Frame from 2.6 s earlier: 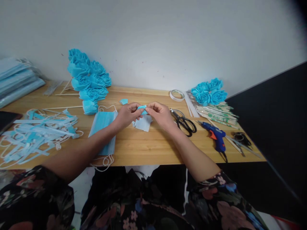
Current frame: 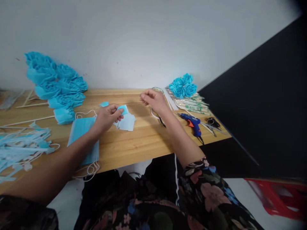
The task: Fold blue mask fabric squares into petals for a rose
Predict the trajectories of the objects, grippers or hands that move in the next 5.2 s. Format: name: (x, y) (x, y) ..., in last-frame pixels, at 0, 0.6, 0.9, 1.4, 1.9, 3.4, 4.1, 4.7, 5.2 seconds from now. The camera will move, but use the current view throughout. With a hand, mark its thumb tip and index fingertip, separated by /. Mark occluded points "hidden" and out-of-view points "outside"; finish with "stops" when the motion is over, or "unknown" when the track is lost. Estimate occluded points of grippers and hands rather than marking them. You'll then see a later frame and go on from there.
right hand: (140, 95)/(141, 99) (155, 108)/(154, 108) (154, 109)/(154, 107) (156, 104)/(154, 106) (152, 99)/(150, 100) (129, 109)/(124, 109) (128, 109)/(125, 109) (128, 110)/(123, 111) (126, 114)/(123, 115)

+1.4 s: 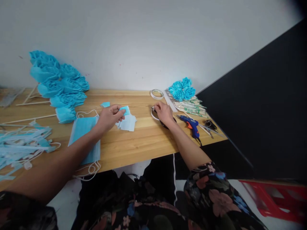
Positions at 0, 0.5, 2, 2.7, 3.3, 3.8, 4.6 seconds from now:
right hand: (156, 106)/(154, 107) (153, 100)/(151, 101) (130, 109)/(126, 109) (130, 109)/(126, 110) (129, 111)/(125, 112) (128, 115)/(124, 115) (130, 112)/(126, 102)

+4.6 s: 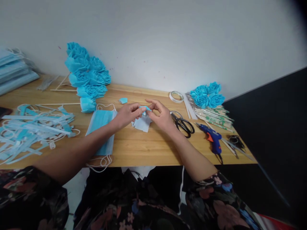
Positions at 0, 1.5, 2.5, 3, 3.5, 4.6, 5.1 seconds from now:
right hand: (147, 112)/(145, 101) (174, 115)/(172, 114) (169, 105)/(167, 107) (156, 108)/(152, 108) (155, 109)/(151, 109) (151, 109)/(147, 109) (151, 112)/(149, 100)

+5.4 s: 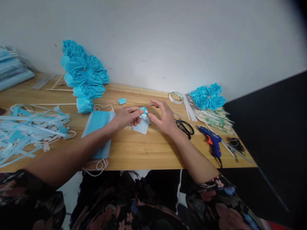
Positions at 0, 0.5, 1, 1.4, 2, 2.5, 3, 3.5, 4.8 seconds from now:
small blue fabric petal: (144, 112) (141, 113) (143, 113) (146, 111) (146, 111) (147, 113) (149, 118) (147, 110) (127, 104)
left hand: (146, 110)/(140, 120) (144, 112)/(140, 116) (147, 114)/(142, 118) (142, 114)/(140, 115) (144, 113)/(140, 117) (145, 116)/(141, 120) (146, 119)/(141, 123) (144, 113)/(141, 117) unknown
right hand: (148, 114)/(149, 101) (145, 116)/(141, 107) (147, 114)/(149, 116) (151, 108)/(150, 113) (147, 114)/(150, 116) (148, 110)/(150, 115) (147, 110)/(149, 116) (146, 113)/(150, 118) (155, 105)/(151, 108)

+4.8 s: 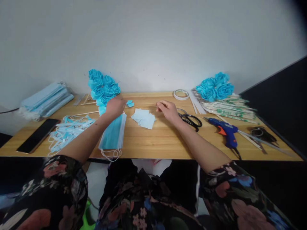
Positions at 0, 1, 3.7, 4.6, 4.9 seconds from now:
pale blue fabric square: (146, 121) (143, 108) (141, 119) stops
black-handled scissors: (188, 119) (188, 119) (217, 120) (159, 111) (151, 110)
thin white tape roll: (181, 113) (181, 113) hidden (143, 96) (142, 100)
right hand: (157, 103)/(155, 107) (153, 107)/(149, 105) (212, 116)/(203, 111) (165, 106)/(147, 114) (155, 108)/(141, 117)

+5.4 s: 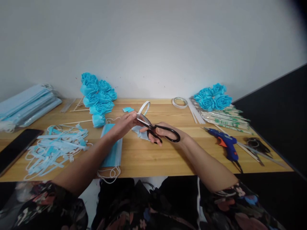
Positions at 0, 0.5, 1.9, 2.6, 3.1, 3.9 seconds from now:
left hand: (138, 113)/(144, 120) (141, 119)/(145, 122) (141, 116)/(142, 122) (138, 113)/(140, 122) (141, 118)/(141, 124) (141, 121)/(142, 127)
right hand: (157, 130)/(142, 135) (155, 130)/(144, 135) (148, 137)/(138, 137) (154, 129)/(145, 136) stops

